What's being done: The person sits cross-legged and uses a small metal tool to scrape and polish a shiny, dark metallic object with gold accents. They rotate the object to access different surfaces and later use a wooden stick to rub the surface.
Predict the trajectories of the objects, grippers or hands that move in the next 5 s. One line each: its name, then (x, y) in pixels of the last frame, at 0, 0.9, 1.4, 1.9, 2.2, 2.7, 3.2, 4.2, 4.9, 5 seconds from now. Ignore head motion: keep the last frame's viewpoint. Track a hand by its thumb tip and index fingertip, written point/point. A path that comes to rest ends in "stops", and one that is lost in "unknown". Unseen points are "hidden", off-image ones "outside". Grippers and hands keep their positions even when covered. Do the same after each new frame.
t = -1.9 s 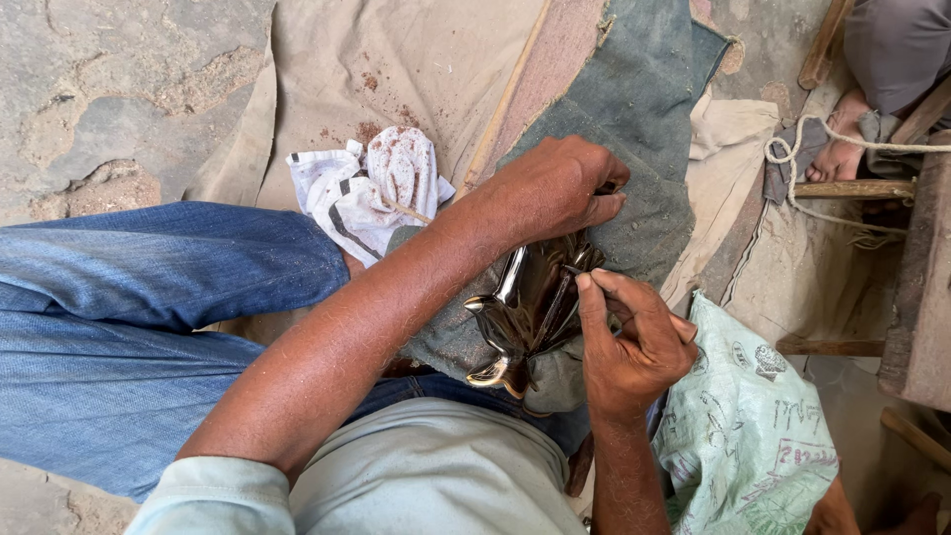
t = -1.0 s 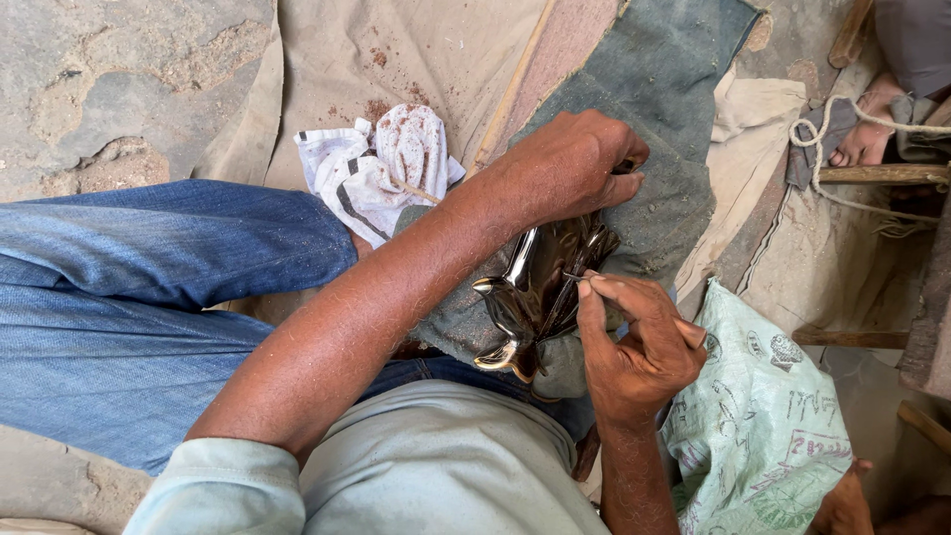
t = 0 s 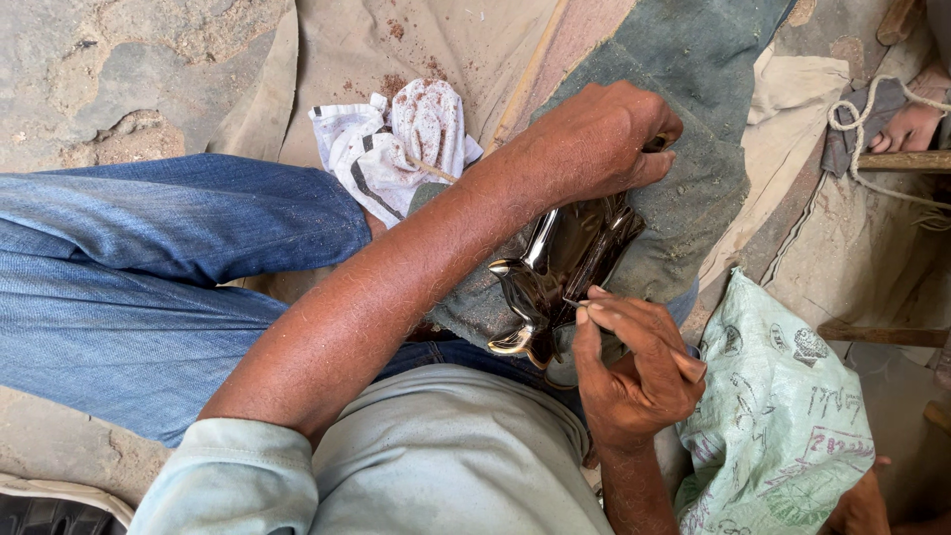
shiny dark metal vase with gold edges: (565, 260) (563, 253) (554, 240) (587, 266) (592, 273) (596, 269) stops
small metal scraping tool: (575, 303) (568, 313) (659, 348) (588, 323) (580, 327) (580, 316) (577, 313) (569, 327) (564, 339) (565, 339)
left hand: (666, 164)/(669, 134) (666, 167)/(661, 133) (488, 104)/(489, 111) (519, 334)/(509, 294) (525, 350)/(520, 317) (531, 347)/(528, 316) (532, 345)/(533, 311) stops
right hand: (583, 308)/(596, 309) (578, 321)/(592, 320) (691, 359)/(705, 358) (604, 332)/(621, 334) (586, 332)/(602, 334) (587, 321)/(602, 320) (583, 322)/(597, 317) (577, 336)/(584, 335) (571, 343)/(577, 346) (572, 347)/(578, 347)

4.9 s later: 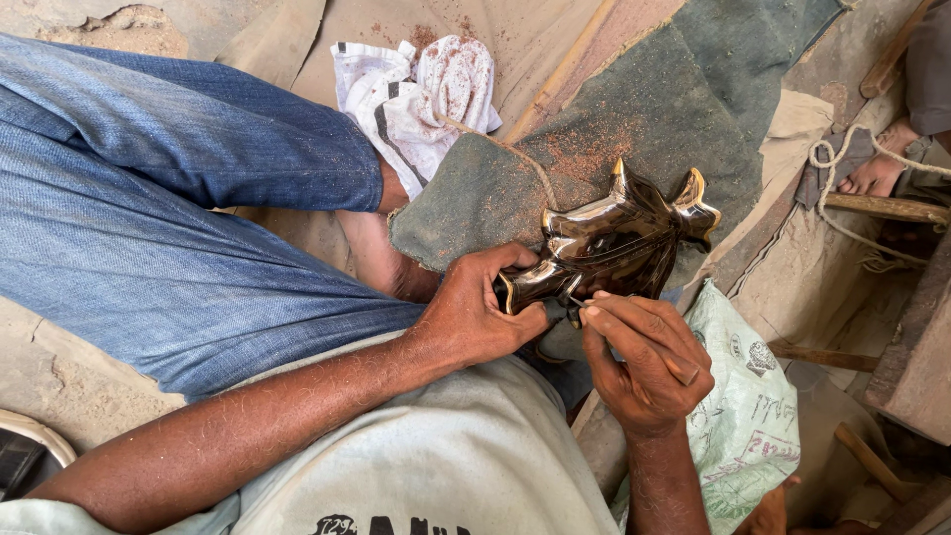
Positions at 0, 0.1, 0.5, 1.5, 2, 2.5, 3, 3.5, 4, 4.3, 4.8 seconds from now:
shiny dark metal vase with gold edges: (612, 242) (612, 242) (611, 241) (613, 242) (613, 242) (613, 243) (615, 243) (615, 243) (614, 241) (615, 257) (638, 245)
small metal scraping tool: (578, 303) (578, 304) (600, 288) (592, 292) (588, 305) (603, 281) (601, 281) (596, 282) (651, 293) (666, 286) (631, 270)
left hand: (541, 309)/(543, 275) (541, 309)/(542, 278) (541, 308)/(546, 275) (542, 309)/(546, 277) (542, 310)/(547, 281) (541, 310)/(546, 276) (544, 311)/(548, 279) (542, 312)/(547, 280) (545, 300)/(542, 260) (549, 243)/(551, 211) (642, 204)/(613, 193)
right hand: (582, 309)/(593, 310) (582, 313)/(593, 311) (606, 294)/(620, 293) (596, 303)/(613, 298) (594, 308)/(608, 311) (608, 291)/(621, 287) (604, 294)/(617, 290) (601, 294)/(615, 289) (667, 312)/(685, 312) (680, 293)/(697, 298) (637, 279)/(660, 278)

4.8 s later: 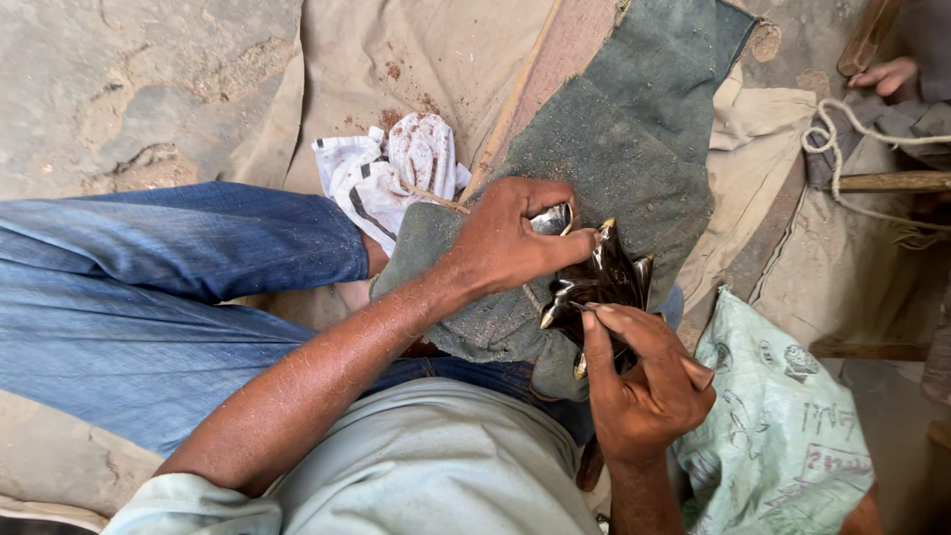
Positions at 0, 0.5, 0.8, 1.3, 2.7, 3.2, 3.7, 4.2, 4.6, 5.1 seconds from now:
small metal scraping tool: (581, 306) (588, 301) (588, 300) (582, 304) (580, 307) (580, 307) (576, 307) (579, 315) (577, 318) (573, 324)
left hand: (584, 240)/(560, 233) (595, 240)/(557, 228) (594, 238)/(553, 228) (602, 237)/(573, 219) (611, 238)/(589, 188) stops
right hand: (591, 313)/(607, 311) (594, 311)/(608, 307) (597, 309)/(609, 304) (588, 313)/(597, 307) (588, 313)/(597, 299) (592, 316)/(600, 303) (584, 313)/(591, 301) (586, 325)/(597, 321) (586, 326)/(592, 327) (582, 332)/(589, 335)

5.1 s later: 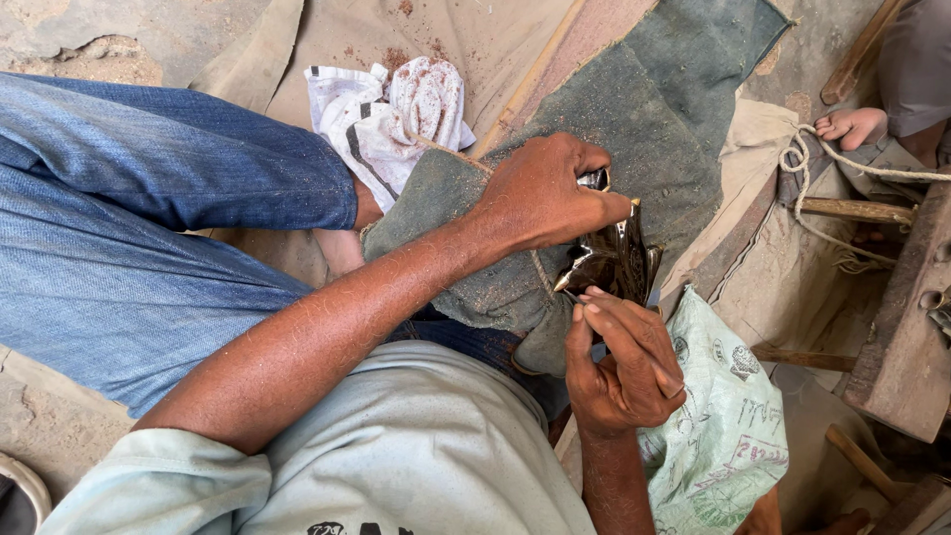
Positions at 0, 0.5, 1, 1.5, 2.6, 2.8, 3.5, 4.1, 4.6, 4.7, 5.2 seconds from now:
shiny dark metal vase with gold edges: (605, 257) (606, 258) (606, 258) (607, 258) (603, 256) (602, 257) (602, 259) (596, 272) (599, 245) (598, 217) (590, 197)
small metal scraping tool: (575, 297) (604, 278) (604, 273) (595, 276) (591, 276) (589, 277) (590, 290) (690, 284) (666, 283) (653, 280) (597, 268)
left hand: (623, 212)/(599, 160) (617, 211)/(593, 175) (624, 211)/(600, 162) (614, 211)/(586, 194) (612, 211)/(594, 159) (614, 211)/(594, 159) (611, 209)/(587, 166) (583, 195)/(558, 189) (668, 107)/(628, 129) (692, 78)/(642, 111) outside/(672, 72)
right hand: (580, 306)/(592, 309) (610, 290)/(628, 288) (611, 283)/(630, 278) (602, 287)/(622, 283) (600, 282)/(620, 271) (600, 281)/(618, 272) (609, 293)/(626, 290) (706, 295)/(718, 292) (679, 292)/(689, 290) (658, 277)/(671, 273) (604, 276)/(617, 270)

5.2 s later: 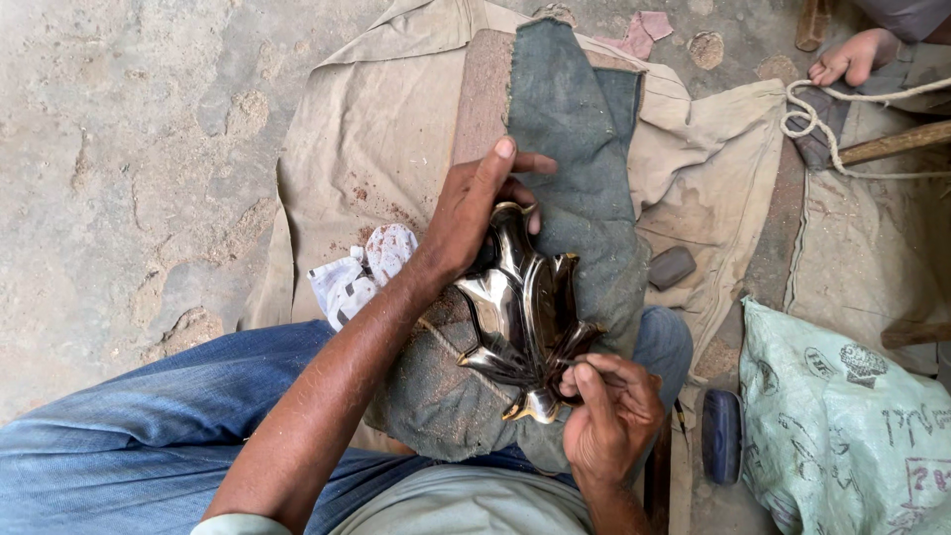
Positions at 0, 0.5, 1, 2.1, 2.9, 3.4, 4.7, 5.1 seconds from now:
shiny dark metal vase with gold edges: (525, 309) (527, 319) (525, 327) (507, 365) (502, 355) (503, 341) (531, 358) (607, 406)
small metal scraping tool: (574, 363) (613, 360) (628, 364) (628, 327) (580, 410) (548, 464) (562, 457) (689, 518)
thin beige rope: (449, 346) (449, 346) (449, 346) (449, 346) (449, 346) hidden (417, 319) (485, 398)
left hand: (503, 140)/(550, 173) (500, 150)/(549, 173) (498, 159)/(549, 188) (540, 514)/(540, 488) (507, 498)/(540, 487) (414, 312)/(394, 273) (442, 318)/(416, 301) (494, 408)/(482, 397)
right hand: (585, 367)/(593, 358) (617, 371)/(619, 357) (642, 371)/(635, 357) (637, 338)/(631, 330) (645, 338)/(641, 337) (493, 441)/(538, 418) (519, 444)/(553, 442) (635, 503)/(662, 485)

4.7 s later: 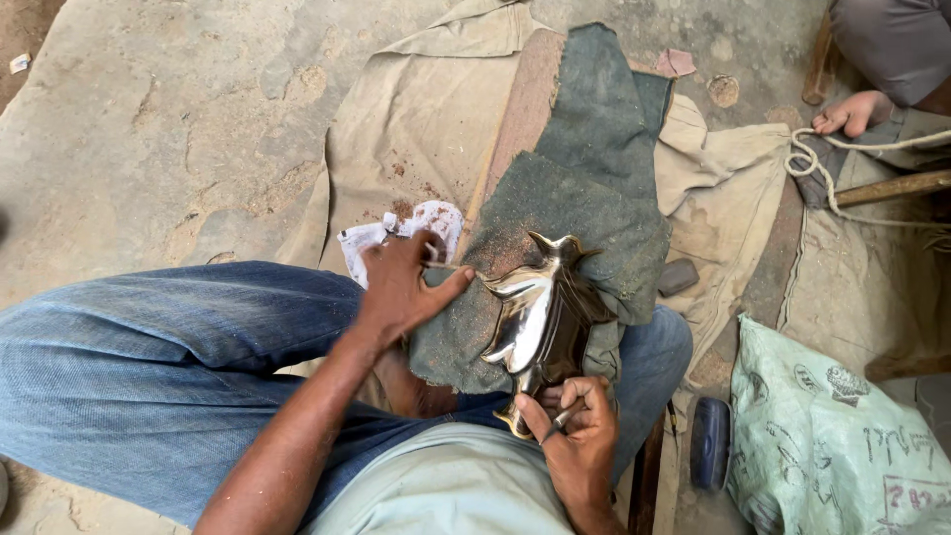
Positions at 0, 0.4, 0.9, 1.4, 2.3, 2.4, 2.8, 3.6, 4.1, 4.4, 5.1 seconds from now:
shiny dark metal vase with gold edges: (544, 327) (609, 381) (555, 367) (540, 378) (518, 360) (514, 368) (499, 368) (517, 372) (509, 348) stops
small metal scraping tool: (566, 416) (680, 484) (608, 473) (585, 486) (564, 477) (566, 485) (630, 499) hidden hidden hidden hidden
thin beige rope: (450, 267) (512, 330) (543, 292) (529, 297) (529, 297) (529, 297) (529, 297) (529, 297) (529, 297) (529, 297) (511, 290)
dark green cloth: (572, 208) (572, 208) (572, 208) (590, 223) (587, 215) (586, 227) stops
left hand: (471, 272)/(445, 259) (517, 344)/(505, 338) (497, 272)/(514, 257) (573, 287)/(626, 227) (529, 231)/(538, 194) (517, 273)/(527, 246) (501, 320)/(511, 294) (544, 367)/(559, 332) (634, 489)/(649, 451) (550, 357)/(547, 349) (462, 263)/(461, 252)
right hand: (526, 401)/(559, 401) (629, 469)/(656, 453) (568, 449)/(597, 444) (544, 465)/(572, 462) (527, 462)/(556, 458) (525, 469)/(546, 455) (609, 466)/(629, 469) (680, 418)/(689, 416) (692, 451)/(686, 446) (589, 412)/(612, 395) (559, 358)/(540, 315)

